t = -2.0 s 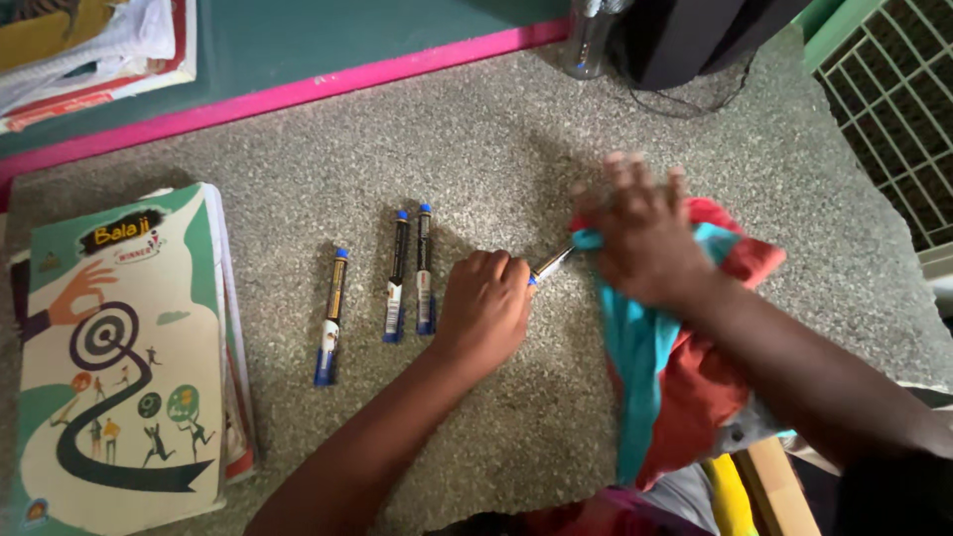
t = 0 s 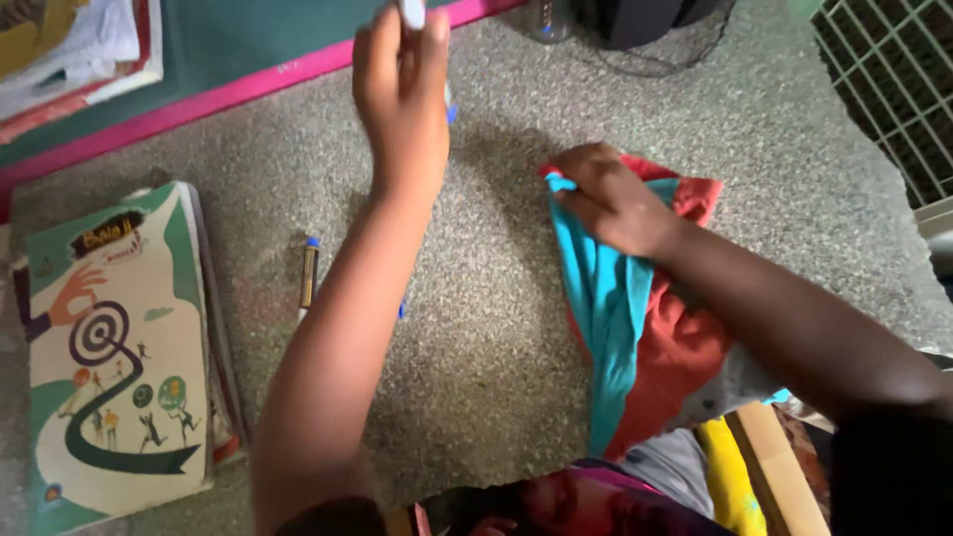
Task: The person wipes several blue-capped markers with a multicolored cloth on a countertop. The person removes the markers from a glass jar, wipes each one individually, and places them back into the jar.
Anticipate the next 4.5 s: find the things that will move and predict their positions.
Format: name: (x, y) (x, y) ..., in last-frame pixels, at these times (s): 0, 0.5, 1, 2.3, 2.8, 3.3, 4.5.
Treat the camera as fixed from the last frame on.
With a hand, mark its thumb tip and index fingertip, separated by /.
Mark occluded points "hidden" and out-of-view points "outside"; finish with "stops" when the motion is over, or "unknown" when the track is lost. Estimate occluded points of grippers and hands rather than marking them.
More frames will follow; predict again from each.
clear glass jar: (549, 19) (549, 19) (549, 19) (549, 19) outside outside (583, 43)
bunch of blue-capped markers: (546, 15) (546, 15) (546, 15) (546, 15) outside outside (579, 26)
right hand: (564, 203)/(554, 175) (558, 216)/(544, 189) (556, 215)/(544, 185) (554, 219)/(541, 185) stops

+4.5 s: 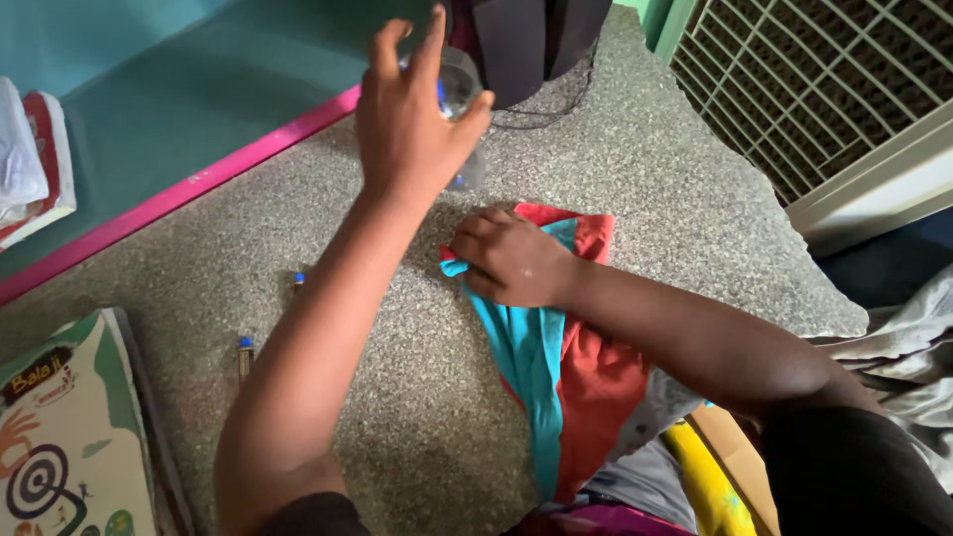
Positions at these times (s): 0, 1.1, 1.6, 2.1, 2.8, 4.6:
red and turquoise cloth: (557, 354) (568, 391) (568, 400) (565, 396) (537, 378) (537, 378)
clear glass jar: (459, 119) (517, 150) (517, 150) (517, 150) (517, 150) (470, 113)
blue-capped black marker: (298, 283) hidden (318, 318) (290, 322) (264, 341) (264, 341)
blue-capped black marker: hidden hidden (351, 318) (326, 324) (303, 334) (303, 334)
bunch of blue-capped markers: (450, 107) (520, 147) (520, 147) (520, 147) (498, 137) (719, 181)
left hand: (480, 100)/(438, 17) (387, 285)/(337, 257) (346, 342)/(329, 326) (332, 342)/(310, 332) (338, 340)/(312, 310) (534, 146)/(421, 72)
right hand: (472, 281)/(454, 248) (477, 367)/(446, 294) (476, 388)/(432, 327) (472, 345)/(441, 300) (476, 147)/(512, 102) (871, 79)/(796, 91)

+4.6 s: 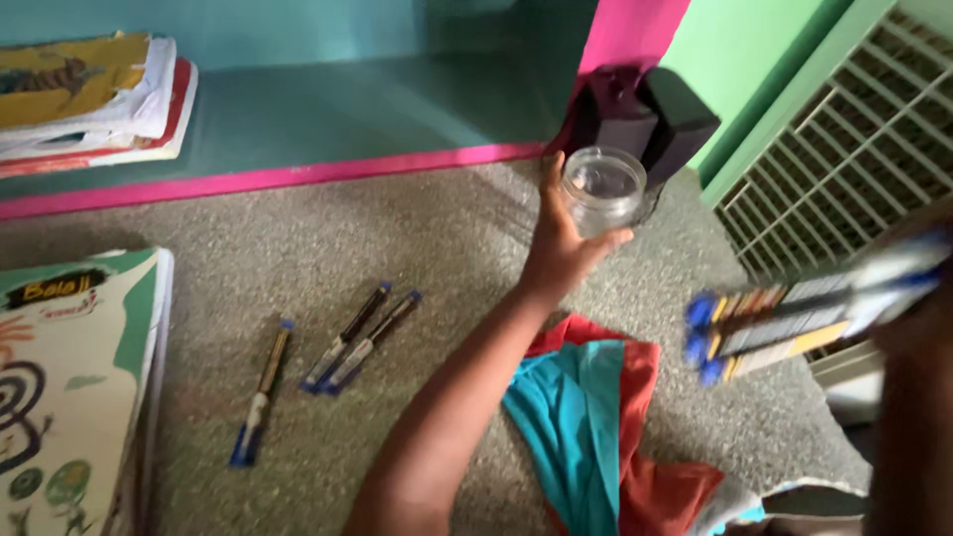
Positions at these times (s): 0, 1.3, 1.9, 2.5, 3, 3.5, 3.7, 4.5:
red and turquoise cloth: (596, 432) (593, 438) (593, 435) (583, 446) (589, 433) (581, 402) (583, 404) (601, 411)
clear glass jar: (600, 197) (607, 216) stops
blue-capped gold and black marker: (264, 392) hidden (268, 391) (327, 344) stops
blue-capped black marker: (347, 337) (347, 337) (395, 299) (386, 315) stops
blue-capped black marker: (371, 342) (371, 342) (404, 310) (396, 325) stops
bunch of blue-capped markers: (812, 310) (413, 337) (423, 337) stops
blue-capped marker: hidden (439, 351) (439, 351) (508, 354) (521, 338) (509, 355) (508, 358) (498, 343)
left hand: (629, 241)/(557, 154) (374, 346)/(323, 290) (413, 380)/(394, 297) (492, 410)/(469, 402) (490, 408)/(478, 407) (494, 398)/(470, 403) (494, 396)/(468, 404) (486, 394)/(460, 405)
right hand: outside/(889, 260) (485, 405)/(478, 337) (545, 390)/(533, 333) (525, 392)/(504, 362) (523, 376)/(507, 362) (523, 358)/(504, 340) (530, 363)/(512, 340) (531, 356)/(530, 306)

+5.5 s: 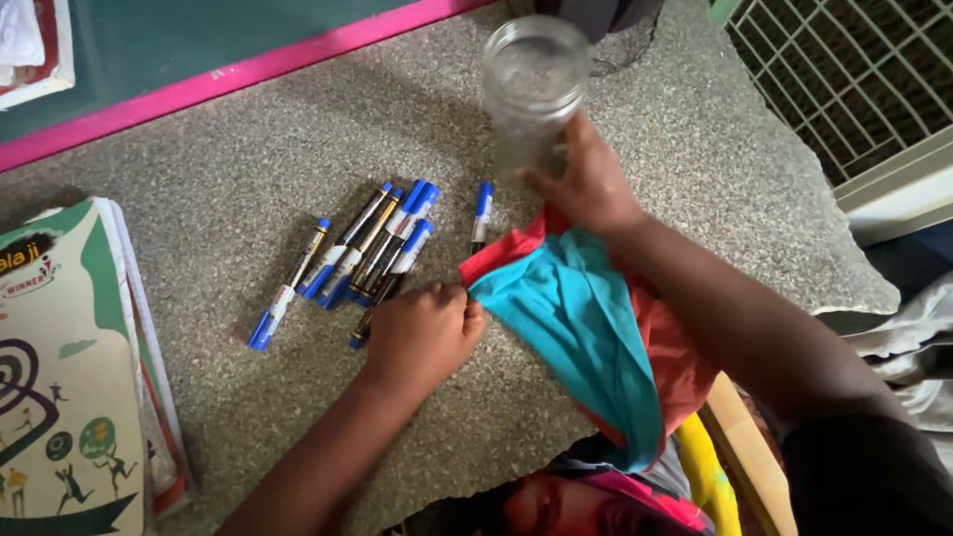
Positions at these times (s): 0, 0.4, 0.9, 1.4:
blue-capped marker: (479, 238) (470, 242) (456, 218) (541, 245)
left hand: (470, 301)/(447, 314) (470, 300)/(443, 317) (460, 303)/(425, 330) (494, 315)/(472, 306)
right hand: (527, 174)/(553, 111) (568, 175)/(576, 146) (518, 278)/(496, 266) (552, 244)/(532, 225)

